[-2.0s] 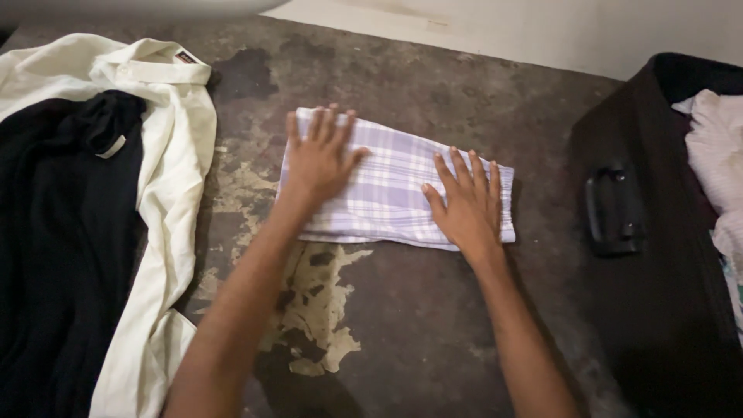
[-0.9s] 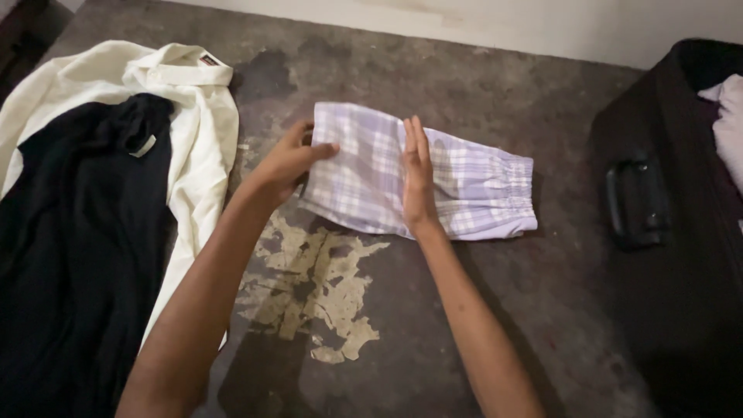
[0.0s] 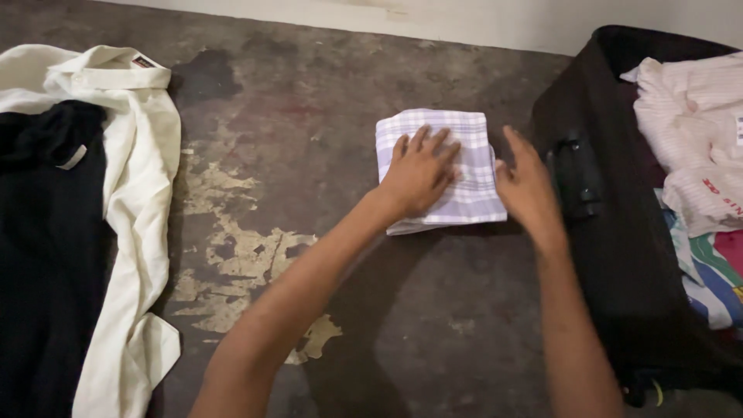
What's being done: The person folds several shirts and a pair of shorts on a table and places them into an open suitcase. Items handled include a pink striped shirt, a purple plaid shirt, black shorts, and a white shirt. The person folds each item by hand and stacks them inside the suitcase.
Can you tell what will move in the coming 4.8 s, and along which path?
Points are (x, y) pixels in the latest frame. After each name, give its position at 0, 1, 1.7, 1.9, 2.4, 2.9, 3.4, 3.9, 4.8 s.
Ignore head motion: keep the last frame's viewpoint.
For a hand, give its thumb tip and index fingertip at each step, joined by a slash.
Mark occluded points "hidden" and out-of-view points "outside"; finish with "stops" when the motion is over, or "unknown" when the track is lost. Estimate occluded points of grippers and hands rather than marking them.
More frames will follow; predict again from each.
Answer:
purple plaid garment: (441, 170) (410, 167) (373, 146) (380, 147) (380, 142) (366, 170) (358, 170) (361, 176) (365, 200)
left hand: (455, 172)/(458, 138) (373, 143)/(353, 129) (325, 157)/(309, 136) (327, 157)/(310, 134) (320, 142)/(305, 120) (313, 180)/(294, 151) (363, 164)/(363, 125) (353, 154)/(329, 125) (352, 180)/(348, 135)
right hand: (498, 167)/(508, 130) (433, 206)/(455, 130) (435, 181)/(468, 122) (449, 184)/(492, 116) (443, 195)/(472, 128) (470, 165)/(473, 135) (366, 169)/(372, 137) (375, 170)/(394, 137) (397, 182)/(402, 151)

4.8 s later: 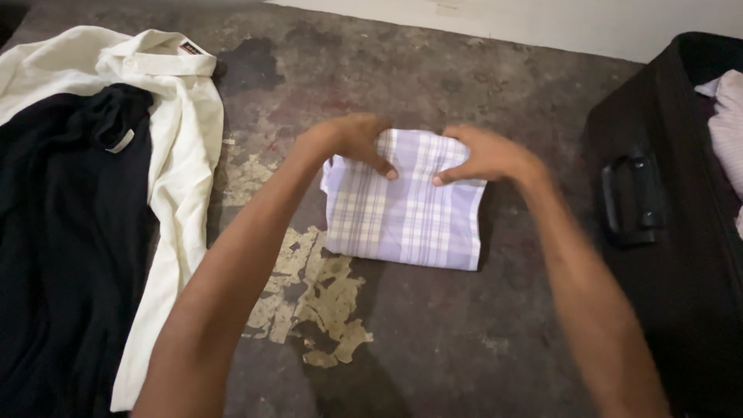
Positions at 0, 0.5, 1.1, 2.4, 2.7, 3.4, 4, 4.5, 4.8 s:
purple plaid garment: (404, 201) (449, 168) (436, 184) outside outside outside outside outside hidden
left hand: (390, 179)/(386, 131) (391, 165)/(424, 151) (385, 209)/(417, 187) outside outside outside outside (565, 237)/(579, 214) (359, 220)/(366, 206)
right hand: (437, 183)/(443, 150) (488, 217)/(485, 195) (444, 249)/(453, 199) outside outside outside outside (603, 214)/(586, 162) (374, 203)/(349, 176)

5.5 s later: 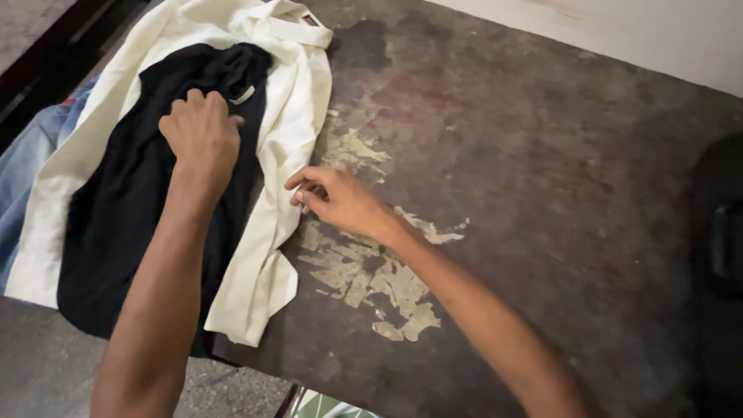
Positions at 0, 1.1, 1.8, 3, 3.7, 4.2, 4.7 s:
black top: (151, 197) (529, 170) (574, 197) (524, 192) (476, 207) (434, 224) (492, 195)
left hand: (237, 125)/(217, 116) outside/(457, 1) (404, 171)/(389, 122) (469, 40)/(460, 37) (350, 142)/(350, 112) (325, 183)/(323, 175) (407, 47)/(428, 31)
right hand: (302, 194)/(289, 186) (585, 155)/(509, 136) (532, 222)/(560, 183) (565, 197)/(583, 174) (581, 205)/(590, 191) (569, 279)/(566, 252) (624, 138)/(643, 113)

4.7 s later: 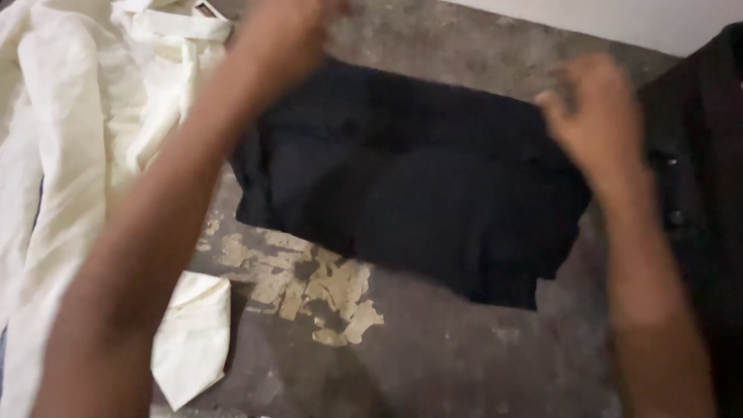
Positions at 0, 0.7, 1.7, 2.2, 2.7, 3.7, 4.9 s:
left hand: (317, 32)/(337, 13) (358, 192)/(349, 138) (309, 154)/(308, 136) unknown
right hand: (546, 103)/(560, 76) (475, 216)/(504, 166) (532, 170)/(529, 154) (587, 88)/(598, 77) (597, 99)/(594, 96) (546, 126)/(552, 104) (600, 102)/(597, 87)

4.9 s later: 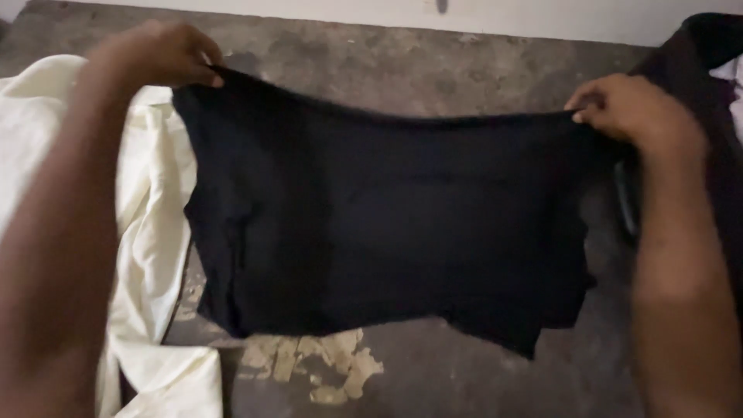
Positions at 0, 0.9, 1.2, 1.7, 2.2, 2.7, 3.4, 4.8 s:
black top: (395, 215) (389, 202) (389, 198) (394, 201) (394, 200) (392, 200) (391, 169) (391, 149)
left hand: (214, 87)/(215, 67) (326, 137)/(319, 97) (370, 215)/(373, 170) (361, 317)/(366, 253) (298, 307)/(318, 287) (267, 307)/(281, 275) (222, 149)/(234, 139) (245, 148)/(230, 108)
right hand: (579, 121)/(574, 106) (478, 135)/(502, 105) (424, 214)/(437, 169) (439, 302)/(449, 242) (492, 324)/(487, 305) (575, 308)/(560, 285) (567, 178)/(561, 169) (511, 159)/(548, 136)

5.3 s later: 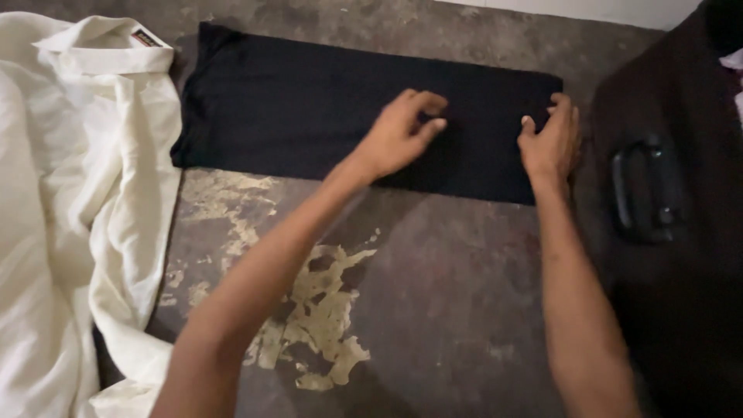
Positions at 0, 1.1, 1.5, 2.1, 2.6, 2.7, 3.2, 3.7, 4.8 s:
black top: (371, 116) (318, 108) (318, 108) (318, 112) (310, 105) (309, 105) (316, 105) (316, 108) (380, 157)
left hand: (439, 121)/(441, 102) (384, 107)/(381, 57) (387, 142)/(356, 83) (341, 165)/(364, 114) (373, 190)/(379, 162) (380, 188)/(385, 160) (390, 189)/(393, 161) (454, 189)/(448, 171) (320, 170)/(317, 149)
right hand: (528, 122)/(556, 97) (399, 170)/(398, 157) (426, 93)/(419, 71) (377, 40)/(369, 12) (366, 56)/(364, 40) (359, 61)/(365, 44) (362, 56)/(370, 40) (439, 61)/(459, 56) (394, 23)/(397, 25)

